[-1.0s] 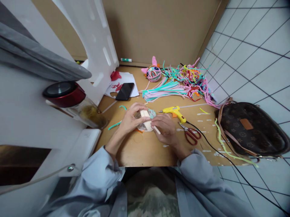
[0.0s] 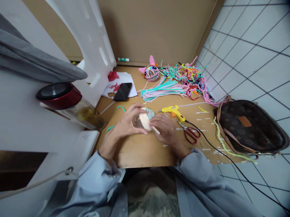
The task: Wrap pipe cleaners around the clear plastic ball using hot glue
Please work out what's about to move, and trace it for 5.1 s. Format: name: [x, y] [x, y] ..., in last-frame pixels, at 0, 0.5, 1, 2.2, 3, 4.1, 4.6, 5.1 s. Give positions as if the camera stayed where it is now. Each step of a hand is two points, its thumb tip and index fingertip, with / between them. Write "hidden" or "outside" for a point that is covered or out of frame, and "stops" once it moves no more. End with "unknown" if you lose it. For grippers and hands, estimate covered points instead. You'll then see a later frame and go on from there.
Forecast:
yellow hot glue gun: [173, 112] [173, 112] [173, 111] [169, 97] [165, 102] stops
left hand: [148, 135]/[146, 114] [153, 132]/[147, 113] [150, 126]/[145, 110] [150, 120]/[144, 105] stops
right hand: [152, 126]/[149, 128] [153, 126]/[150, 127] [169, 113]/[165, 110] [167, 102]/[173, 98] [166, 107]/[170, 105] stops

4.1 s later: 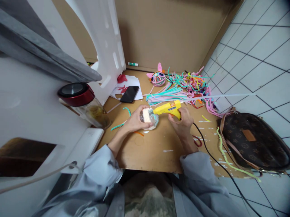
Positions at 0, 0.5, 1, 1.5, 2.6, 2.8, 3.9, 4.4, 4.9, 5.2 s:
yellow hot glue gun: [169, 108] [170, 108] [170, 108] [170, 108] [170, 108] [171, 108] [175, 108] [175, 116] stops
right hand: [171, 113]/[175, 112] [172, 114]/[174, 112] [172, 113]/[175, 112] [172, 113]/[175, 112] [172, 113]/[175, 112] [173, 113]/[175, 112] [173, 113]/[178, 111] [174, 117]/[179, 115] [154, 113]/[148, 112] [154, 114]/[149, 117]

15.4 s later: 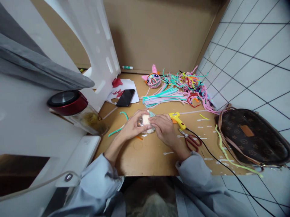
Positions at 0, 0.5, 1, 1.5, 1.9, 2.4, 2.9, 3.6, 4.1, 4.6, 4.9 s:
yellow hot glue gun: [175, 116] [175, 116] [175, 116] [175, 116] [173, 117] [174, 106] [168, 109] stops
left hand: [151, 127]/[149, 115] [153, 133]/[150, 116] [152, 133]/[149, 116] [151, 128]/[145, 113] [150, 125]/[143, 112] [149, 124]/[143, 112] [150, 125]/[145, 112] stops
right hand: [153, 123]/[148, 124] [153, 123]/[148, 124] [153, 123]/[148, 124] [171, 111]/[169, 107] [170, 120]/[178, 119] [173, 112]/[178, 108] [168, 114]/[172, 111] stops

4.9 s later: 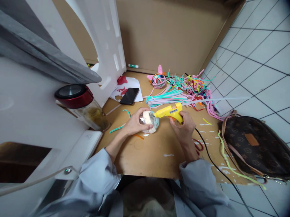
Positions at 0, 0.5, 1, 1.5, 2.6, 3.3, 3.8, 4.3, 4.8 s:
yellow hot glue gun: [171, 111] [172, 111] [171, 111] [171, 111] [171, 111] [173, 110] [176, 116] [179, 121] [179, 121]
right hand: [172, 117]/[176, 114] [173, 116]/[176, 115] [173, 117]/[176, 115] [172, 117]/[176, 115] [172, 117]/[175, 115] [173, 116]/[178, 114] [175, 120]/[181, 119] [164, 111]/[159, 112] [154, 112]/[150, 113]

